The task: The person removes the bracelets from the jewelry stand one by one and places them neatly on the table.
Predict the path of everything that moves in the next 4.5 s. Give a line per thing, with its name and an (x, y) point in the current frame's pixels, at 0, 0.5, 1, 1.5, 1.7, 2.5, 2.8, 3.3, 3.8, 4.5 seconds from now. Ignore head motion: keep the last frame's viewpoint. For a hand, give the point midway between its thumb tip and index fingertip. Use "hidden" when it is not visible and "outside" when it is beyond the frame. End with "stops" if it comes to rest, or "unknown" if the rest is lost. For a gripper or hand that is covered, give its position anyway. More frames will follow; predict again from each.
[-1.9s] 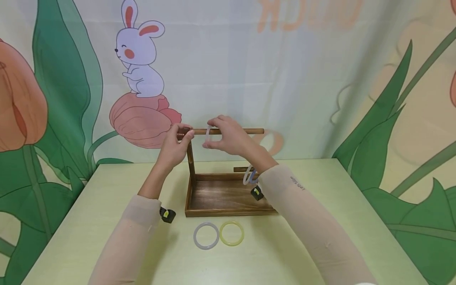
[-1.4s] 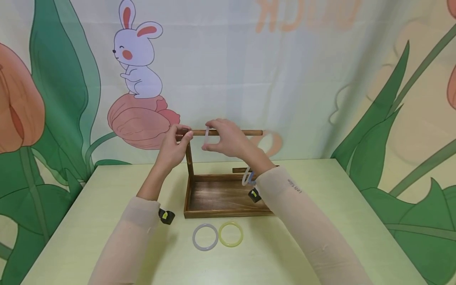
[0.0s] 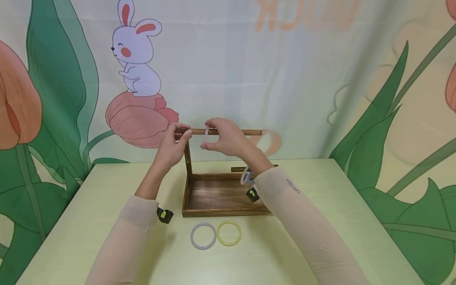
pale pink translucent bangle: (206, 136) (206, 135) (215, 132) (237, 130) (243, 130) (264, 135) (271, 140) (271, 166) (259, 205) (252, 226)
right hand: (206, 136) (206, 135) (214, 132) (233, 129) (238, 130) (260, 135) (265, 139) (266, 164) (257, 199) (251, 217)

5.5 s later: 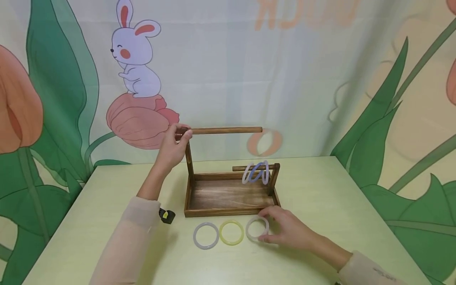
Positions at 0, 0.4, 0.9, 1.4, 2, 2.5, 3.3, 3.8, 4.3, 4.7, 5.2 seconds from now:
left hand: (194, 131) (194, 131) (194, 131) (194, 131) (194, 131) (194, 131) (223, 169) (239, 167) (243, 166) stops
right hand: (256, 221) (255, 223) (256, 224) (256, 223) (255, 221) (268, 181) (272, 159) (269, 163) stops

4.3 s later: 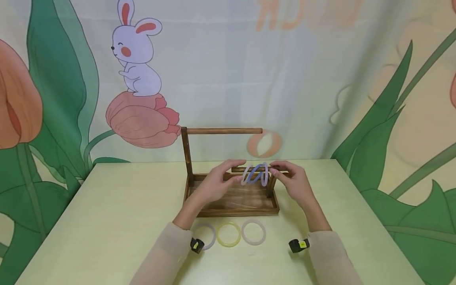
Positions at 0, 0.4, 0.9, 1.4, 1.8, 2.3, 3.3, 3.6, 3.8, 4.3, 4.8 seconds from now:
white translucent bangle: (246, 174) (246, 174) (247, 174) (247, 174) (246, 175) (245, 172) (244, 173) (241, 172) (240, 172) (235, 170) (219, 175)
left hand: (243, 167) (243, 168) (245, 168) (247, 167) (248, 168) (248, 169) (246, 170) (244, 169) (243, 168) (238, 167) (223, 172)

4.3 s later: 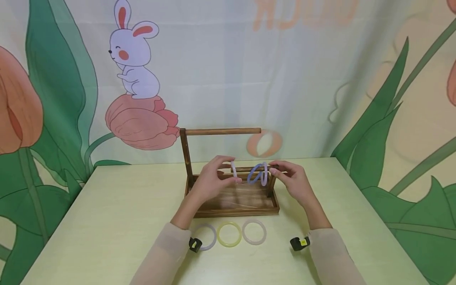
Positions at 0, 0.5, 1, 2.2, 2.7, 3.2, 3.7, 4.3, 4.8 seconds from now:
white translucent bangle: (234, 170) (219, 176) (210, 196) (207, 254) (205, 262) (202, 266) stops
left hand: (237, 167) (222, 172) (214, 190) (210, 242) (208, 250) (203, 255) (203, 256) (209, 244) (237, 210)

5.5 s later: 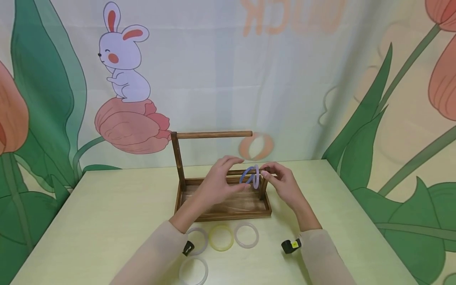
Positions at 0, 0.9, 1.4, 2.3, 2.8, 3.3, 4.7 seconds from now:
blue bangle: (247, 177) (248, 176) (248, 176) (244, 175) (245, 175) (242, 171) (211, 197)
left hand: (246, 171) (248, 167) (251, 169) (246, 172) (245, 171) (244, 170) (213, 191)

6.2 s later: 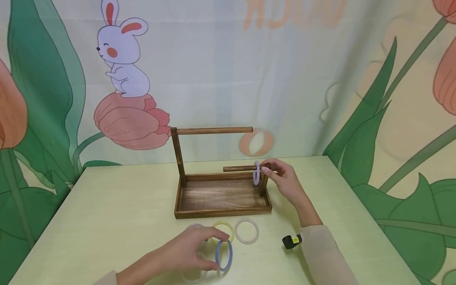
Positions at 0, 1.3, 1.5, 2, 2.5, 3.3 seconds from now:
blue bangle: (224, 255) (223, 262) stops
left hand: (225, 244) (222, 251) (222, 251) (222, 250) (222, 251) (233, 231)

